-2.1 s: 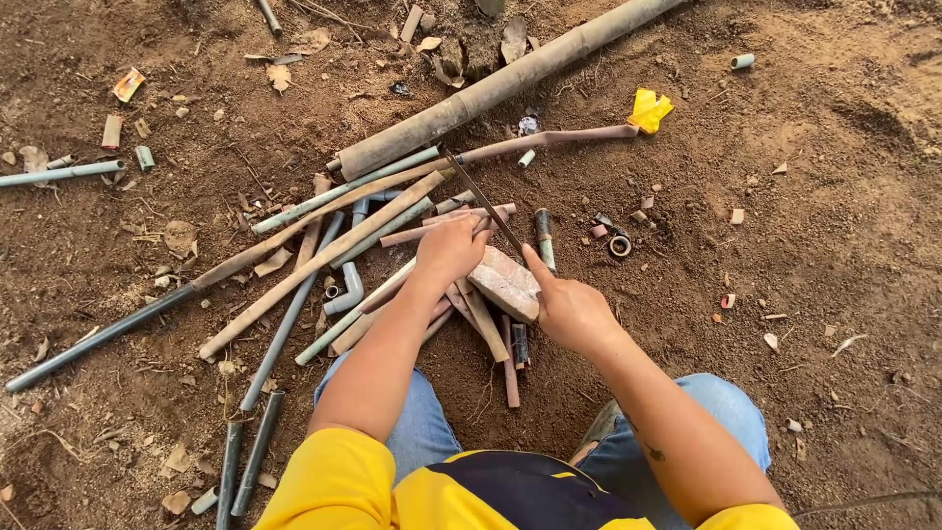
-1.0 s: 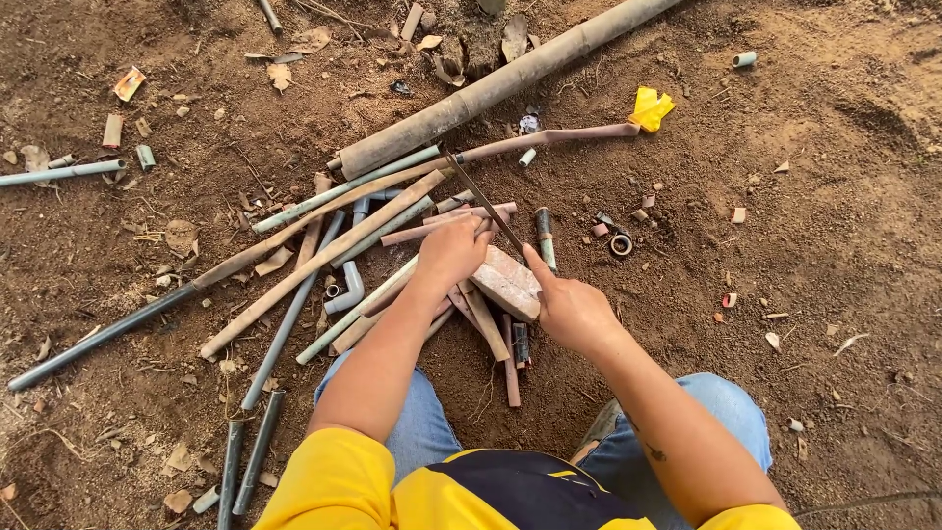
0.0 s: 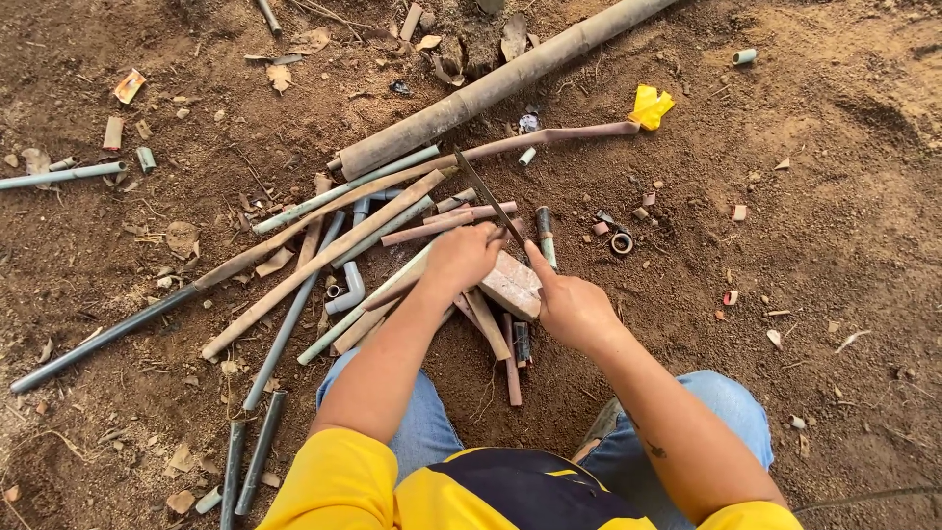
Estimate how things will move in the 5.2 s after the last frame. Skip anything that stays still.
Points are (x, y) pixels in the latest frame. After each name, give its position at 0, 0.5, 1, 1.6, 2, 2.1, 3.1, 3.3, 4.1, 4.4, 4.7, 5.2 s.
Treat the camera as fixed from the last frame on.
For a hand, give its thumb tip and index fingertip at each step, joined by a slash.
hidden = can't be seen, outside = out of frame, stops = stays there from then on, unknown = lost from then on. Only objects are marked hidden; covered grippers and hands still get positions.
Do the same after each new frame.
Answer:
short brownish PVC pipe: (497, 236) (485, 229) (491, 230) (485, 229) (475, 218) (469, 219) (499, 235) (483, 225) (474, 220) (487, 229) (493, 233) (493, 233)
left hand: (498, 245)/(493, 245) (489, 235)/(483, 234) (495, 240)/(487, 238) (491, 236)/(490, 231) (483, 229)/(481, 222) (476, 228)/(468, 218) (501, 246)/(495, 245) (490, 231)/(483, 231) (481, 230)/(475, 224) (492, 237)/(487, 234) stops

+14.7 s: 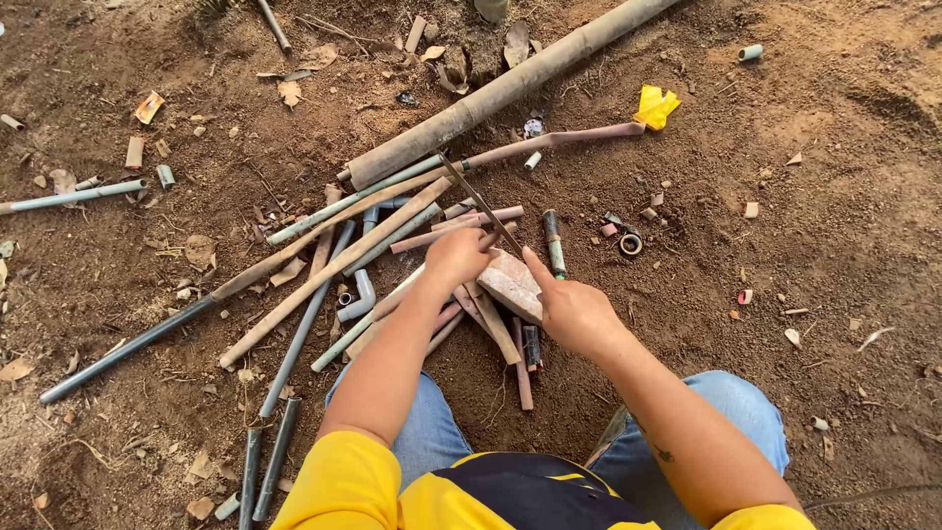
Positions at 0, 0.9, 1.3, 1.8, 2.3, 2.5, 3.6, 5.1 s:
hacksaw blade: (483, 205) (479, 208) (480, 208) (486, 208) (493, 208) (485, 209) (483, 211) (496, 221)
left hand: (499, 253)/(489, 250) (486, 253)/(479, 249) (487, 254)/(479, 248) (497, 256)/(487, 254) (502, 267)/(492, 262) (493, 254)/(484, 251) (486, 256)/(477, 248) (493, 258)/(507, 242)

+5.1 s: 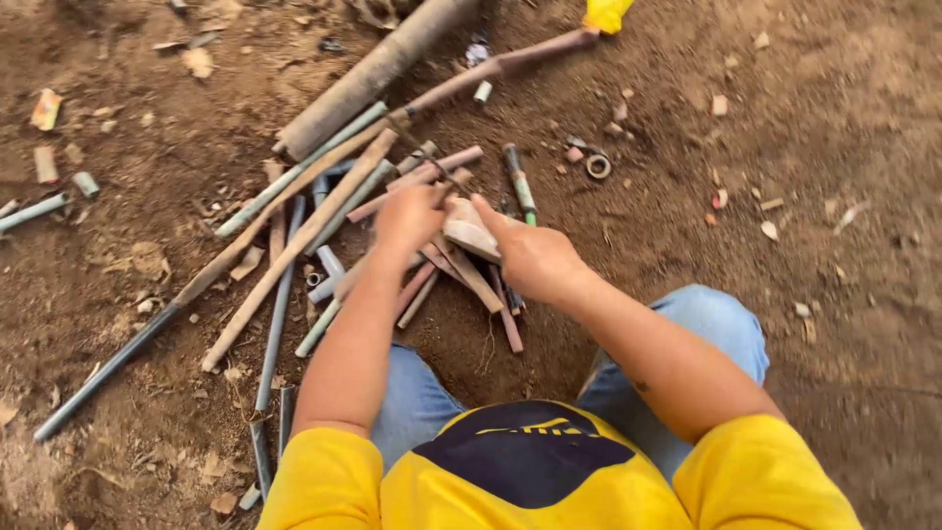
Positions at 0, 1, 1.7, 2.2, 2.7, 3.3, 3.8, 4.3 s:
hacksaw blade: (437, 165) (433, 202) (463, 209) (424, 194) (438, 203) (419, 221) (433, 234) (410, 212)
short brownish PVC pipe: (442, 191) (407, 203) (435, 210) (437, 212) (433, 216) (412, 218) (398, 209) (415, 209)
left hand: (449, 203)/(461, 182) (417, 222)/(398, 224) (437, 228)/(431, 217) (443, 226)/(433, 238) (441, 216)/(440, 236) (402, 210)/(425, 232) (387, 214)/(406, 239) (428, 213)/(432, 236)
right hand: (503, 246)/(482, 199) (466, 262)/(447, 217) (495, 269)/(478, 220) (512, 277)/(476, 224) (511, 287)/(488, 225) (508, 297)/(491, 251) (516, 279)/(498, 252) (508, 273)/(490, 248)

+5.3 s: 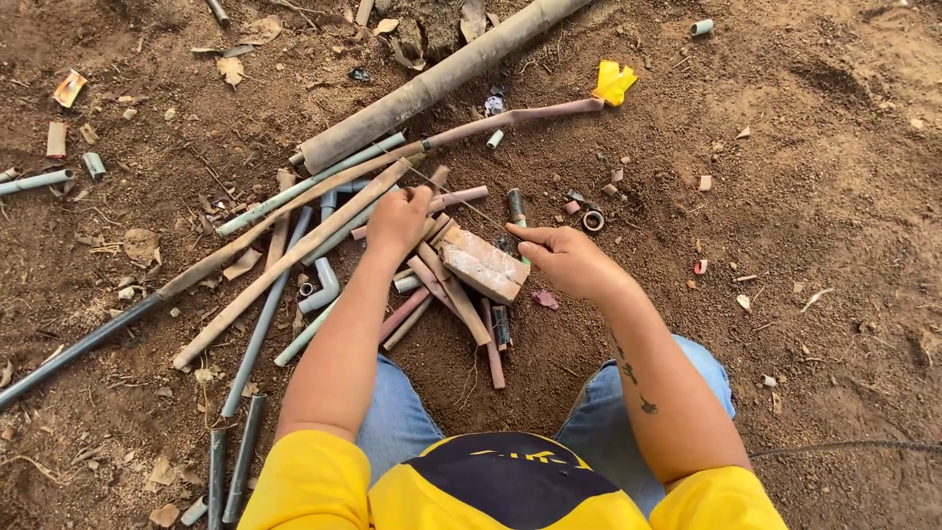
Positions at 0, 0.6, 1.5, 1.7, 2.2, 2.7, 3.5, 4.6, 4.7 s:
hacksaw blade: (456, 197) (456, 192) (461, 199) (450, 196) (445, 189) (441, 182) (465, 212) (462, 216) (465, 220)
short brownish PVC pipe: (428, 190) (452, 202) (444, 197) (434, 195) (450, 208) (436, 197) (437, 213) (458, 236) (463, 242)
left hand: (429, 197)/(427, 214) (460, 200)/(454, 228) (447, 201)/(449, 224) (438, 198)/(440, 222) (466, 199)/(462, 213) (430, 195)/(437, 221) (437, 220)/(436, 237) (485, 227)/(469, 258) (489, 235)/(470, 261)
right hand: (524, 252)/(509, 233) (521, 252)/(506, 233) (522, 252)/(511, 235) (528, 254)/(516, 240) (524, 248)/(513, 232) (508, 239)/(497, 231) (516, 260)/(505, 243) (526, 281)/(515, 262) (526, 278)/(515, 261)

